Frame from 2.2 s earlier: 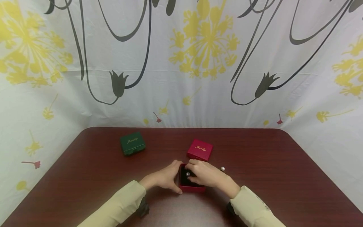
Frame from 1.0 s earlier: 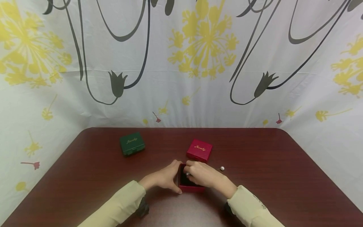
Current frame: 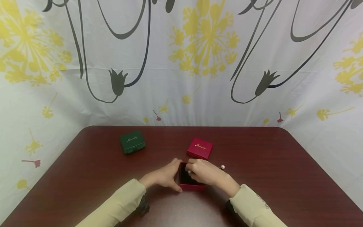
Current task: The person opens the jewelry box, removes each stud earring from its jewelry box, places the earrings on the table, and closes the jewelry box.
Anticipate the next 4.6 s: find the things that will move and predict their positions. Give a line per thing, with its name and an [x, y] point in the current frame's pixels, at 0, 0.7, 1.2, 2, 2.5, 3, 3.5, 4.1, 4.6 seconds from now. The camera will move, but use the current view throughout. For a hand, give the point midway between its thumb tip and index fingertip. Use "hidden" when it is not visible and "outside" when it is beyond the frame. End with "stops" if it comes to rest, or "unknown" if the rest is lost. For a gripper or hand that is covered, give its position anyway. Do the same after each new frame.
pearl stud earring: [190, 172] [195, 169] [202, 165] [215, 163] [221, 162] [226, 163] [231, 166] [231, 169] [231, 169]
right hand: [192, 175] [197, 172] [204, 167] [216, 165] [223, 164] [229, 164] [234, 167] [235, 170] [234, 170]

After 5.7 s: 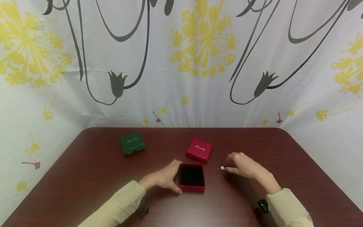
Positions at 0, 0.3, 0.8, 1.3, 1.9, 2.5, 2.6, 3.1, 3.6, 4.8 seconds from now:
right hand: [230, 167] [225, 162] [214, 155] [206, 152] [204, 152] [206, 152] [206, 152] [208, 153] [211, 152] [214, 154]

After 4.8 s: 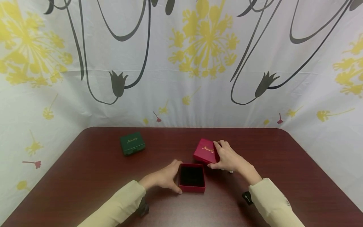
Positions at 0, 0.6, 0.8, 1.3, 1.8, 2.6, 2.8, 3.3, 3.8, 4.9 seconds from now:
red jewelry box lid with gold lettering: [206, 151] [202, 155] [200, 159] [195, 167] [192, 172] stops
right hand: [215, 154] [210, 159] [208, 162] [202, 170] [200, 174] [199, 177] [199, 178] [196, 178] [194, 177] [193, 176]

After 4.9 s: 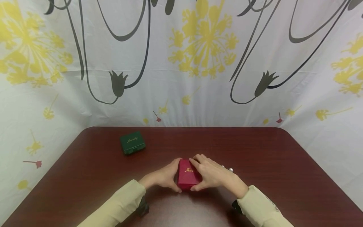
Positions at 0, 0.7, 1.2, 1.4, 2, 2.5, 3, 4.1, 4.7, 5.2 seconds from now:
right hand: [194, 174] [194, 175] [199, 176] [200, 175] [202, 175] [202, 175] [202, 175] [203, 175] [204, 175] [197, 175]

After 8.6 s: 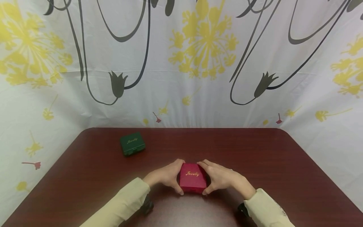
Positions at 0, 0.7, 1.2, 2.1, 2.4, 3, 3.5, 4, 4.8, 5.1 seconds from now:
red jewelry box lid with gold lettering: [193, 176] [193, 176] [191, 170] [187, 150] [188, 146] [188, 141] [190, 138] stops
left hand: [189, 179] [189, 176] [188, 171] [185, 151] [186, 149] [186, 144] [186, 140] [187, 141] [180, 138] [167, 136]
right hand: [202, 179] [202, 177] [201, 172] [197, 150] [198, 147] [198, 144] [201, 144] [201, 144] [196, 140] [186, 140]

